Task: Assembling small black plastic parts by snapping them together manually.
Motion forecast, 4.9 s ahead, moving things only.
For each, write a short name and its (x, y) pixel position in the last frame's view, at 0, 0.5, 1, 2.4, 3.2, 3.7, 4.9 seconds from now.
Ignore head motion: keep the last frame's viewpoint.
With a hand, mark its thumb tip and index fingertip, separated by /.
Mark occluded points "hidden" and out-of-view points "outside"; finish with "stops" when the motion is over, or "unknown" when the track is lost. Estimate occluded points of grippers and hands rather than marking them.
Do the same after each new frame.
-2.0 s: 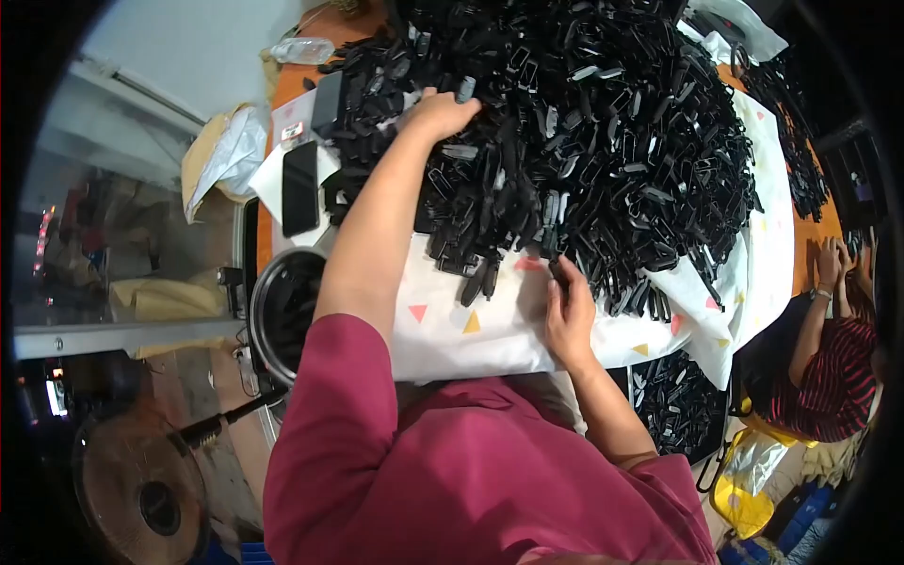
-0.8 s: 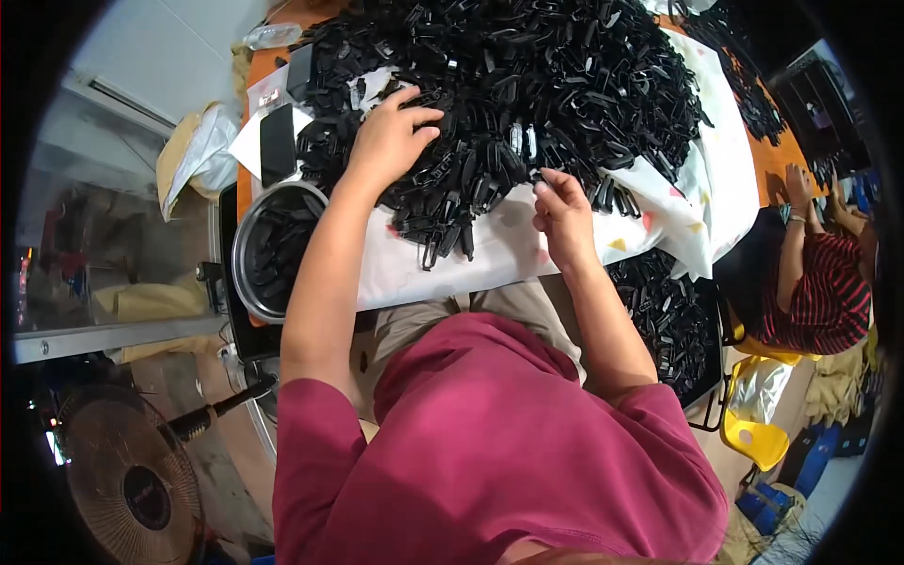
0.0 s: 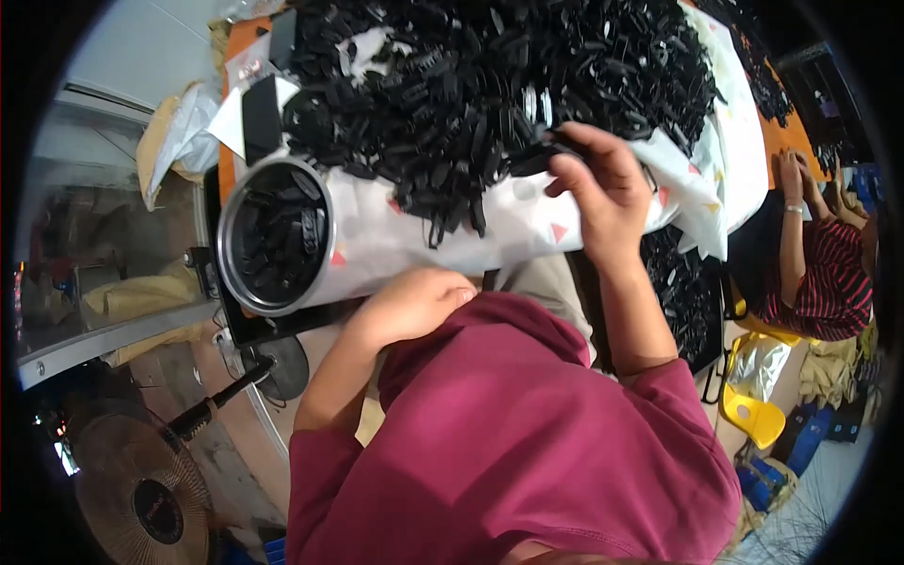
black plastic clip frame: (544, 153) (560, 162) (558, 150) (527, 155) hidden hidden hidden
black plastic clip frame: hidden hidden hidden hidden (548, 123) (543, 112) (530, 131)
left hand: (464, 279)/(466, 273) (563, 230)/(555, 200) (553, 247)/(550, 187) (517, 166)/(512, 132) (502, 131)/(483, 124) (529, 124)/(503, 114) (497, 111)/(513, 109)
right hand: (558, 161)/(565, 126) (582, 163)/(584, 143) (581, 150)/(584, 127) (541, 172)/(540, 136) (544, 125)/(558, 114) (541, 125)/(544, 97) (524, 146)/(533, 125)

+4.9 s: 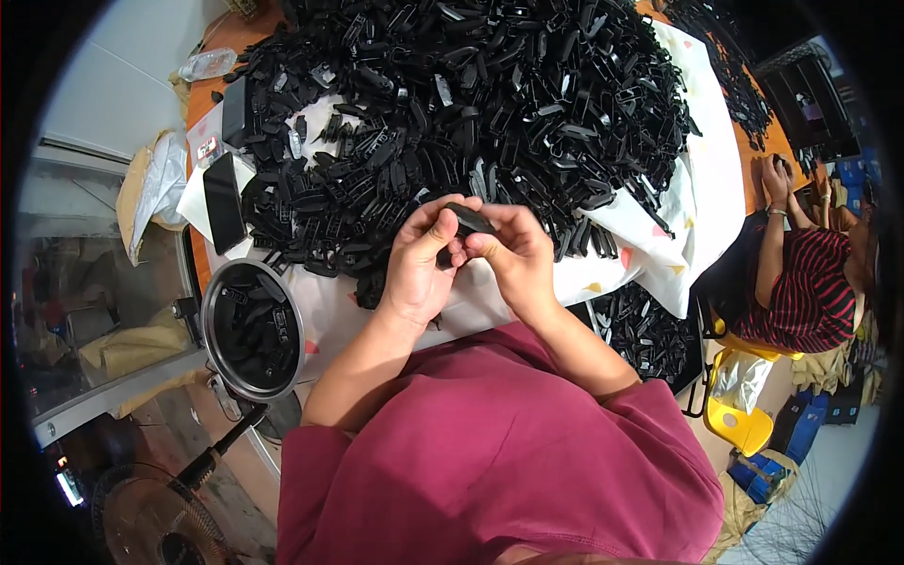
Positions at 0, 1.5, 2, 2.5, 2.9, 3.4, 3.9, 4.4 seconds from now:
black plastic clip frame: hidden (527, 166) (523, 196) (491, 211) (430, 290) hidden hidden hidden
black plastic clip cover: hidden (467, 210) (481, 200) (466, 205) (414, 283) hidden hidden hidden
black plastic clip frame: hidden hidden hidden hidden hidden hidden (511, 191) (483, 204)
left hand: (442, 214)/(460, 202) (507, 214)/(499, 182) (493, 211)/(476, 192) (476, 218)/(472, 191) (381, 281)/(391, 257) (347, 262)/(333, 249) (446, 235)/(441, 225) (443, 218)/(439, 175)
right hand: (472, 242)/(482, 215) (524, 178)/(524, 160) (518, 213)/(518, 179) (499, 231)/(494, 200) (449, 290)/(449, 271) (523, 179)/(530, 159) (523, 179)/(510, 168) (482, 219)/(475, 188)

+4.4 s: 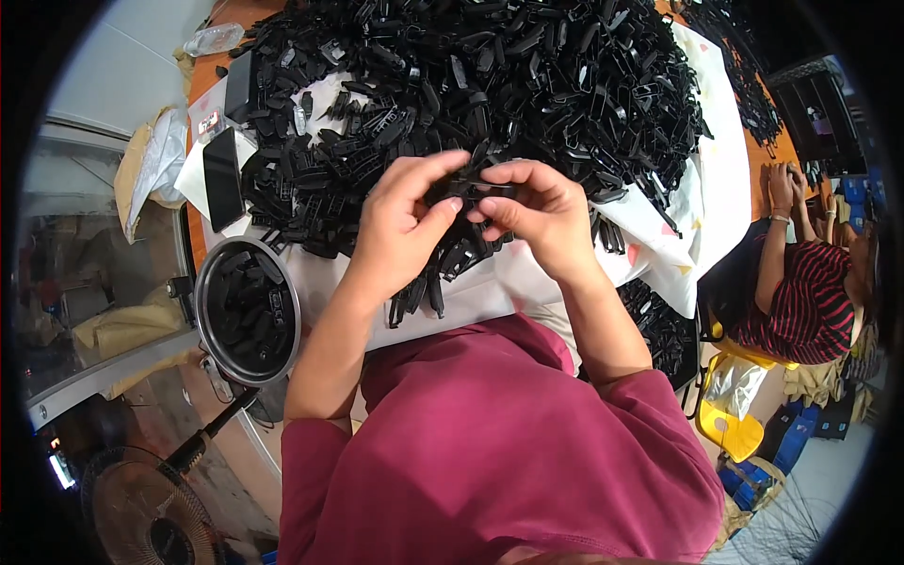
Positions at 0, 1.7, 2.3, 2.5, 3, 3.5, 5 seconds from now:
black plastic clip frame: (494, 189) (479, 208) hidden hidden hidden hidden hidden
black plastic clip frame: hidden hidden hidden (508, 161) (520, 173) (501, 192) hidden
left hand: (451, 202)/(449, 158) (464, 210)/(457, 185) (417, 168)/(415, 165) (456, 162)/(459, 161) (487, 190)/(483, 151) (478, 198)/(478, 173) (405, 165)/(386, 161)
right hand: (493, 205)/(487, 173) (481, 230)/(483, 198) (495, 182)/(486, 159) (515, 170)/(518, 159) (517, 185)/(524, 155) (507, 209)/(508, 179) (517, 181)/(522, 164)

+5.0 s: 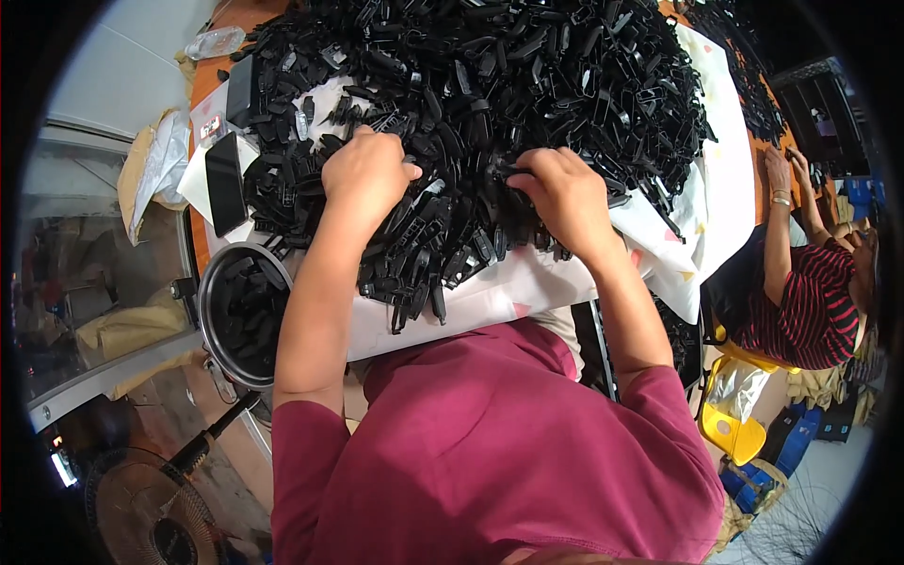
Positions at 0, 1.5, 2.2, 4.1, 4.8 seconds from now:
black plastic clip frame: (513, 171) (487, 207) (429, 260) hidden hidden
black plastic clip cover: hidden (453, 203) (411, 253) hidden hidden
black plastic clip frame: hidden hidden hidden (471, 203) (455, 245)
black plastic clip cover: hidden hidden hidden (438, 206) (445, 233)
left hand: (408, 169)/(389, 166) (467, 217)/(457, 182) (383, 261)/(402, 237) (455, 225)/(443, 186) (428, 240)/(445, 210)
right hand: (520, 186)/(525, 170) (505, 216)/(487, 187) (426, 270)/(428, 241) (495, 217)/(474, 185) (456, 262)/(459, 247)

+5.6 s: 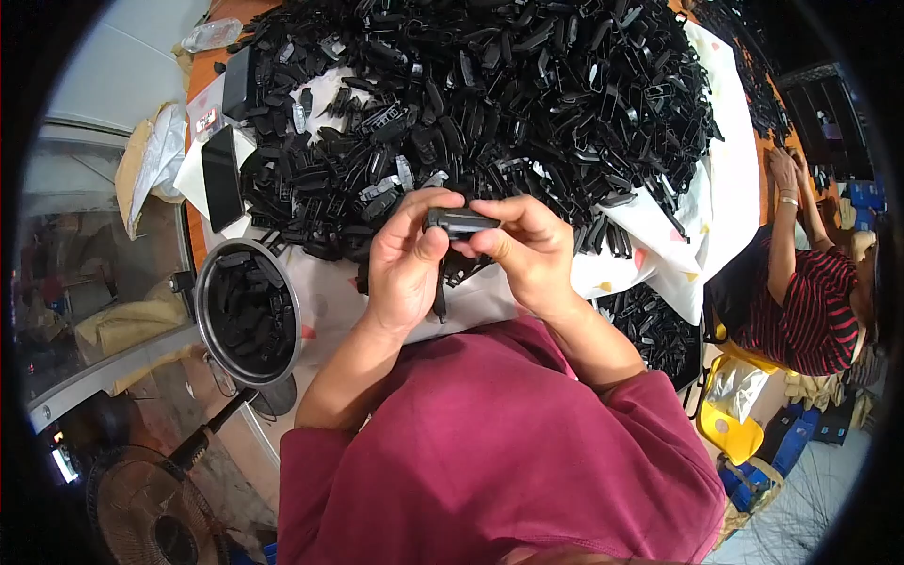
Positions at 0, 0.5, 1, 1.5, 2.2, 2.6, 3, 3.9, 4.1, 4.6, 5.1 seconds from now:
black plastic clip frame: hidden hidden (510, 154) (502, 160) (491, 187) (472, 229) hidden hidden hidden hidden hidden
black plastic clip cover: hidden hidden (418, 150) (458, 162) (460, 186) (459, 221) hidden hidden hidden hidden hidden
black plastic clip frame: hidden hidden hidden hidden hidden hidden hidden (505, 175) (489, 174) (474, 192) hidden
left hand: (431, 232)/(451, 198) (413, 138)/(397, 151) (443, 153)/(419, 135) (467, 186)/(452, 177) (466, 201)/(463, 165) (444, 214)/(460, 197) (375, 146)/(373, 140) (452, 180)/(444, 155) (463, 195)/(450, 157) (463, 201)/(461, 168) (242, 284)/(228, 272)
right hand: (474, 238)/(473, 207) (495, 174)/(493, 160) (522, 137)/(511, 128) (502, 174)/(501, 138) (495, 200)/(495, 168) (471, 240)/(471, 215) (520, 160)/(512, 153) (499, 181)/(493, 152) (506, 187)/(496, 151) (484, 213)/(485, 176) (502, 174)/(509, 157)

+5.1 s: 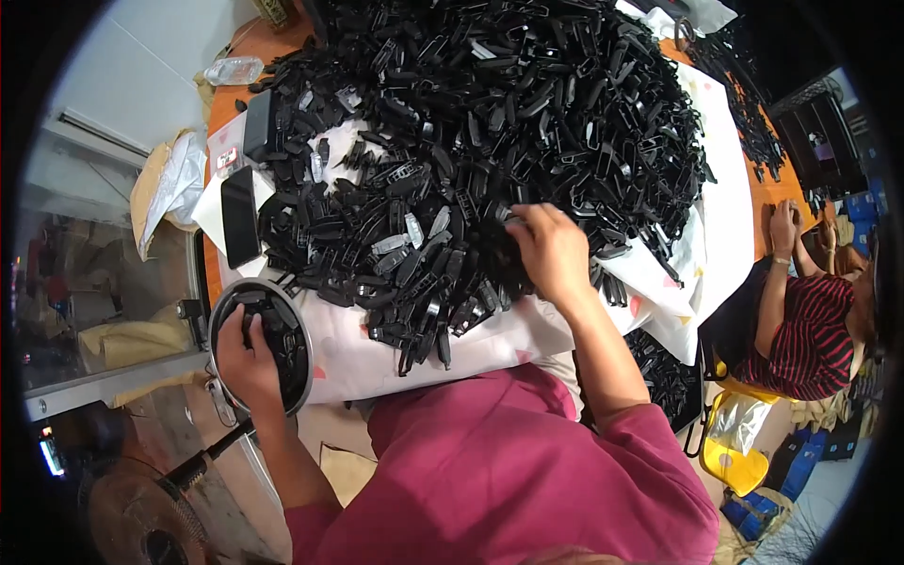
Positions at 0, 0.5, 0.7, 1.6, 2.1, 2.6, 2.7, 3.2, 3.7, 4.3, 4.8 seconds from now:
black plastic clip frame: hidden (525, 178) (548, 197) (493, 255) (478, 277) hidden hidden hidden hidden hidden hidden
black plastic clip cover: hidden hidden hidden (469, 253) (467, 269) hidden hidden hidden hidden (413, 251) hidden
black plastic clip frame: hidden hidden hidden hidden hidden hidden hidden (486, 175) (472, 215) (487, 242) (480, 258)
black plastic clip cover: hidden hidden hidden hidden hidden hidden hidden (442, 199) (448, 208) (459, 240) (469, 249)
left hand: (260, 318)/(246, 304) (472, 204)/(445, 204) (469, 204)/(448, 199) (474, 272)/(472, 234) (446, 261)/(462, 245) (486, 195)/(463, 189) (480, 197)/(457, 186) (443, 210)/(448, 189) (459, 225)/(441, 217) (477, 260)/(447, 214) (445, 240)/(456, 223)
right hand: (509, 229)/(515, 213) (510, 185)/(526, 187) (536, 201)/(550, 194) (496, 270)/(496, 239) (472, 288)/(474, 265) (513, 170)/(525, 156) (499, 169)/(516, 154) (497, 176)/(492, 145) (474, 229)/(474, 197) (501, 259)/(489, 228) (477, 267)/(478, 239)

